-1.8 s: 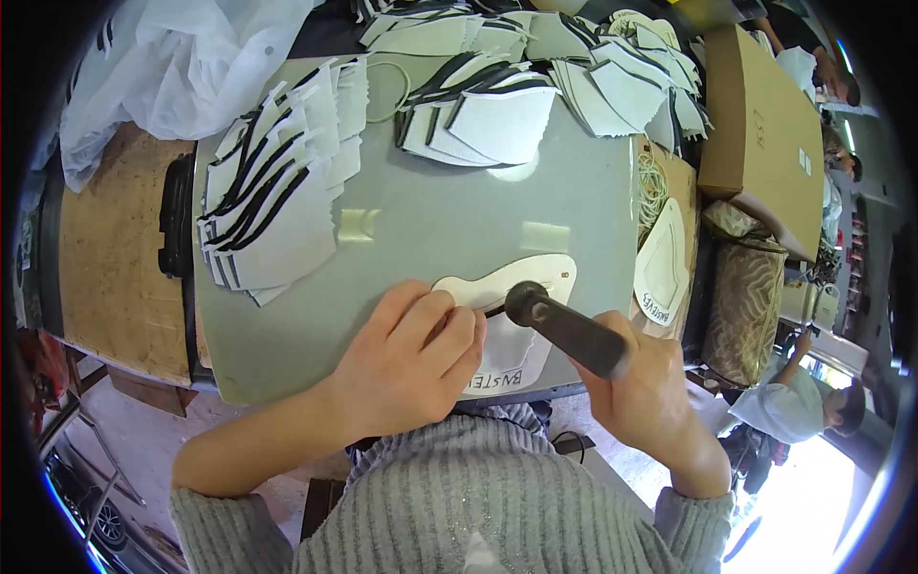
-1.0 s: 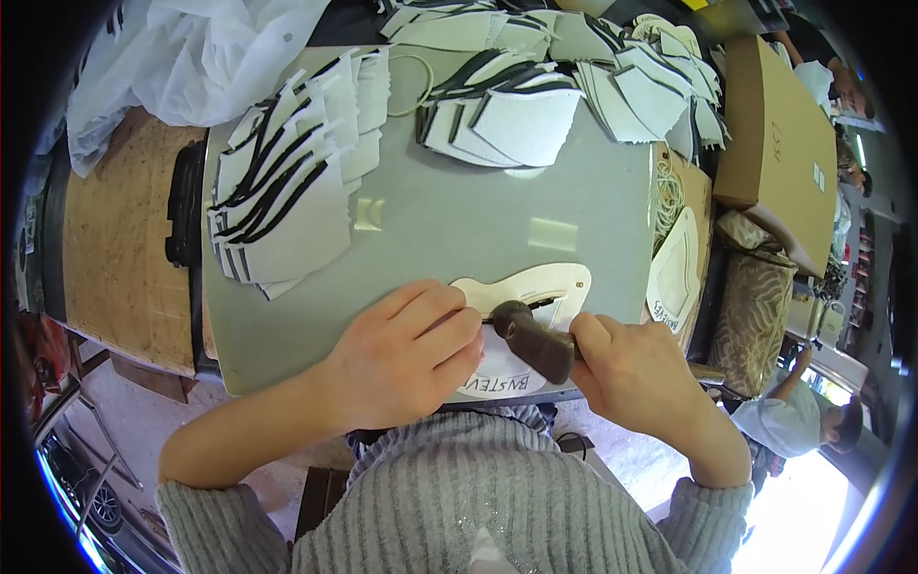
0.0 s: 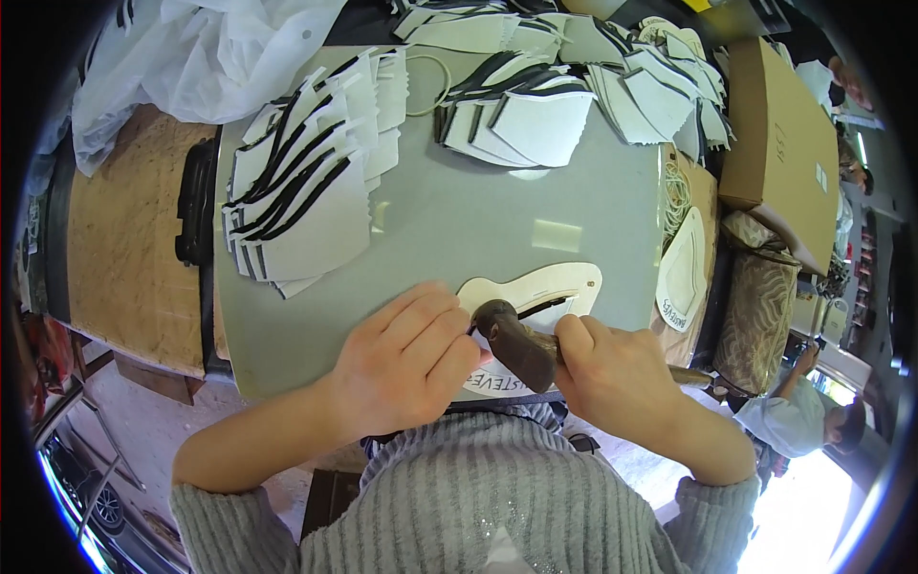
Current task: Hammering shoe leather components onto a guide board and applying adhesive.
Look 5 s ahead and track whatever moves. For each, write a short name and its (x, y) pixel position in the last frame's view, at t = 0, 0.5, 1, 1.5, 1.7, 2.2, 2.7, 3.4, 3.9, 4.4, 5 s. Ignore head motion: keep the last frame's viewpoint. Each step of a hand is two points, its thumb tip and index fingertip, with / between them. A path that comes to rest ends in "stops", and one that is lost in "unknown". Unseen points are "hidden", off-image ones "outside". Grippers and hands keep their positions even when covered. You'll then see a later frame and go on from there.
hammer with wooden handle: (552, 352) (537, 346) (601, 331) (637, 288) (609, 271) (602, 266) (627, 253) (611, 261) (622, 218) (623, 235) (622, 236)
cream guide board marked BNSTEVE3: (522, 327) (521, 338) (566, 338) stops
white leather piece with black trim: (509, 342) (504, 347) (509, 335) (516, 327) (518, 324) (435, 283) (325, 229) (281, 254) stops
white leather piece with black trim: (542, 126) (542, 126) (542, 126) (542, 126) (542, 126) (542, 126) (542, 126) (559, 141) (474, 274) (527, 295) (526, 297)
left hand: (470, 361)/(455, 346) (472, 352)/(446, 340) (461, 346)/(458, 330) (542, 351)/(509, 343) (542, 333)/(504, 329) (481, 320)/(468, 321) (305, 211)/(286, 231) (534, 127)/(546, 107) (459, 280)/(443, 263) (511, 311)/(512, 255) (514, 311)/(508, 261)
right hand: (540, 365)/(574, 353) (531, 360)/(570, 352) (590, 347)/(620, 344) (624, 299)/(613, 320) (599, 280)/(579, 292) (595, 276)/(578, 286) (618, 259)/(596, 267) (605, 270)/(582, 283) (619, 223)/(592, 238) (617, 239)/(592, 261) (614, 239)/(590, 261)

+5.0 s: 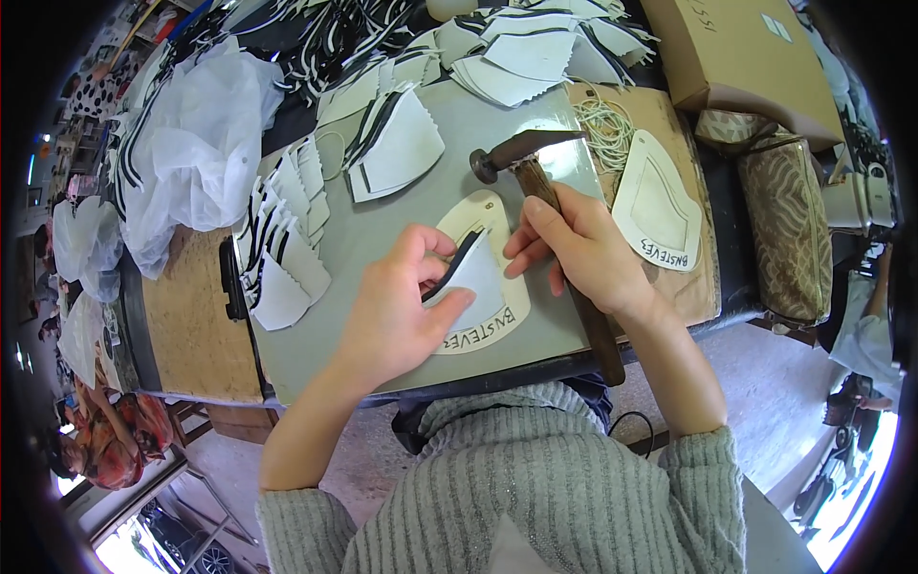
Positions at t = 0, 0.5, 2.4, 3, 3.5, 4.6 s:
hammer with wooden handle: (541, 192) (516, 236) (566, 253) (568, 252) (579, 244) (564, 261)
white leather piece with black trim: (469, 280) (460, 286) (486, 287) (488, 284) (496, 287) (483, 298)
left hand: (465, 296)/(444, 255) (430, 298)/(403, 260) (476, 281)/(472, 262) (474, 273)/(472, 258) (486, 295)/(485, 272) (470, 306)/(464, 276)
right hand: (527, 199)/(522, 229) (503, 251)/(513, 265) (564, 282)/(597, 263) (564, 280)/(597, 264) (567, 277)/(597, 260) (556, 286)/(590, 270)

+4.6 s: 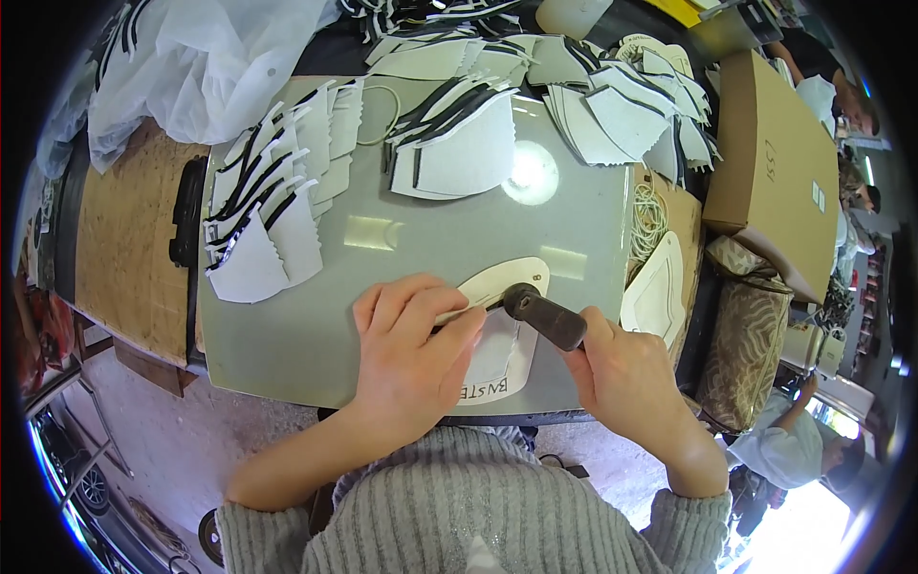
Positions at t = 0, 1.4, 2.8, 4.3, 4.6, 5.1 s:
left hand: (468, 345)/(474, 313) (451, 359)/(459, 325) (451, 364)/(460, 335) (473, 312)/(469, 312) (459, 358)/(481, 313) (466, 366)/(488, 318)
right hand: (555, 350)/(592, 347) (545, 357)/(577, 357) (542, 357)/(574, 355) (561, 358)/(595, 354) (564, 363)/(596, 356) (571, 364)/(597, 355)

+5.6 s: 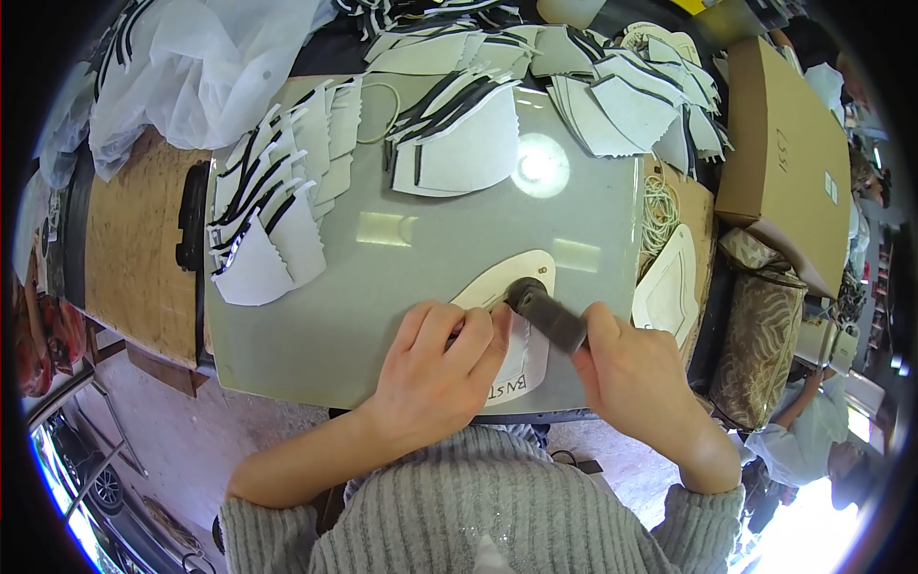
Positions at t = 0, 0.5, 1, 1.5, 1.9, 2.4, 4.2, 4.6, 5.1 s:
hammer with wooden handle: (569, 331) (566, 344) (568, 333) (564, 346) (565, 333) (556, 340) (536, 352) (532, 355) (512, 364)
white leather piece with black trim: (505, 340) (505, 341) (500, 343) (501, 344) (500, 342) (495, 345) (487, 352) (480, 357) (491, 345)
left hand: (479, 359)/(497, 314) (478, 354)/(491, 315) (468, 364)/(477, 327) (471, 360)/(483, 328) (463, 366)/(471, 336) (457, 361)/(465, 326) (441, 366)/(444, 355) (432, 377)/(434, 352) (439, 376)/(430, 353)
right hand: (565, 347)/(602, 342) (560, 355)/(602, 351) (557, 350)/(595, 350) (552, 358)/(591, 358) (550, 356)/(587, 358) (542, 360)/(580, 358) (536, 370)/(573, 359) (533, 368)/(570, 352) (508, 381)/(547, 372)

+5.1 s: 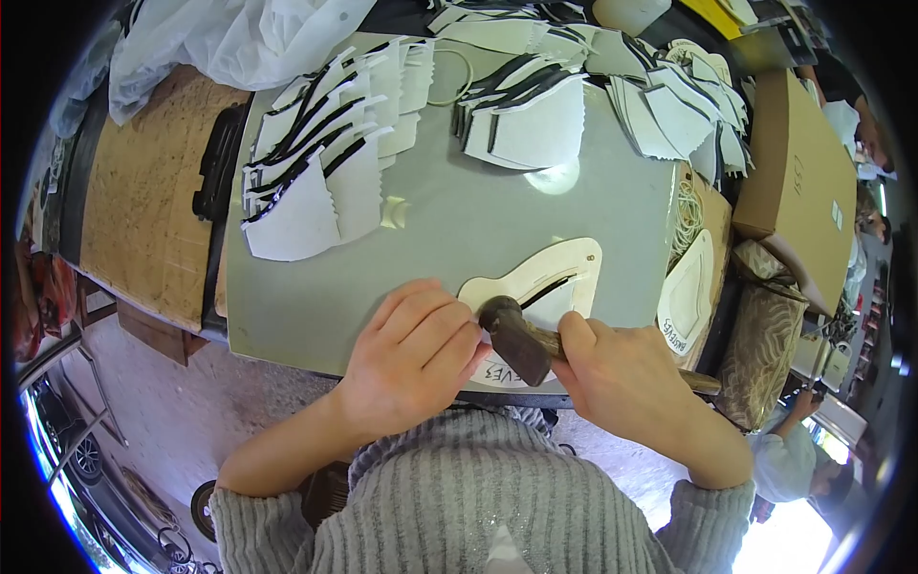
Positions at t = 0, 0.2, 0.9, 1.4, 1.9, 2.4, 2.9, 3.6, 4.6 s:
hammer with wooden handle: (548, 344) (545, 338) (600, 307) (552, 340) (621, 266) (624, 262) (618, 258) stops
left hand: (475, 352)/(472, 326) (472, 346)/(466, 326) (466, 309)/(464, 296) (459, 303)/(460, 281) (523, 339)/(554, 325) (553, 363)/(561, 357) (525, 299)/(520, 293) (535, 148)/(568, 104) (527, 140)/(515, 117)
right hand: (544, 361)/(581, 353) (548, 355)/(585, 348) (578, 333)/(606, 331) (548, 360)/(584, 354) (602, 281)/(604, 304) (598, 293)/(599, 284) (594, 282)/(597, 275) (595, 276)/(593, 277) (595, 271)/(589, 273)

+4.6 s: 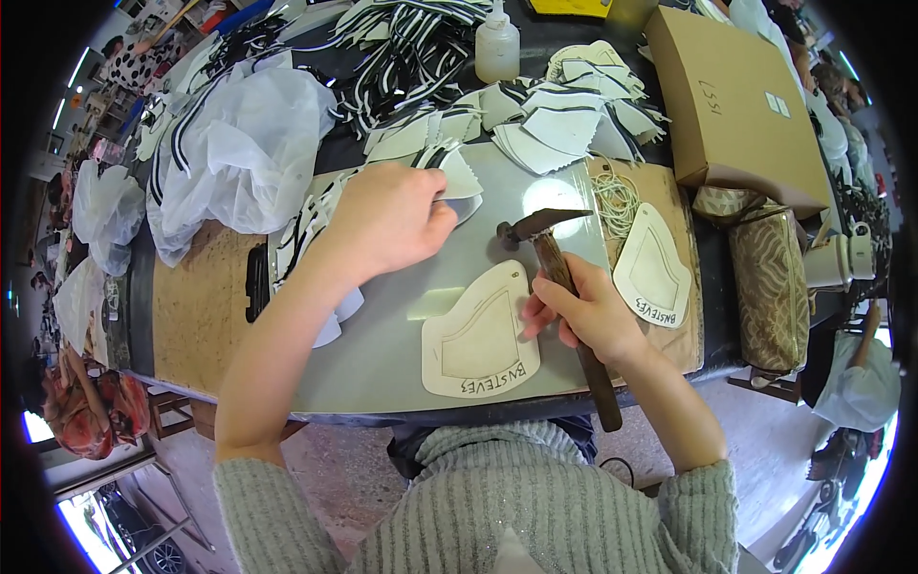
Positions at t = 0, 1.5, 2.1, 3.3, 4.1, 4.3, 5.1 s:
hammer with wooden handle: (554, 263) (548, 278) (550, 278) (534, 313) (529, 309) (535, 309) (553, 310)
white leather piece with black trim: (456, 187) (485, 332) (489, 341) (483, 343) (481, 347) (483, 346) (489, 333)
left hand: (441, 209)/(431, 196) (475, 349)/(460, 335) (474, 361)/(455, 345) (456, 358)/(431, 356) (453, 362)/(431, 365) (457, 373)/(435, 369) (501, 407)/(501, 354)
right hand: (535, 283)/(538, 287) (535, 299)/(539, 305) (535, 295)/(538, 308) (517, 332)/(517, 333) (514, 332)/(520, 338) (517, 330)/(519, 336) (562, 328)/(590, 319)

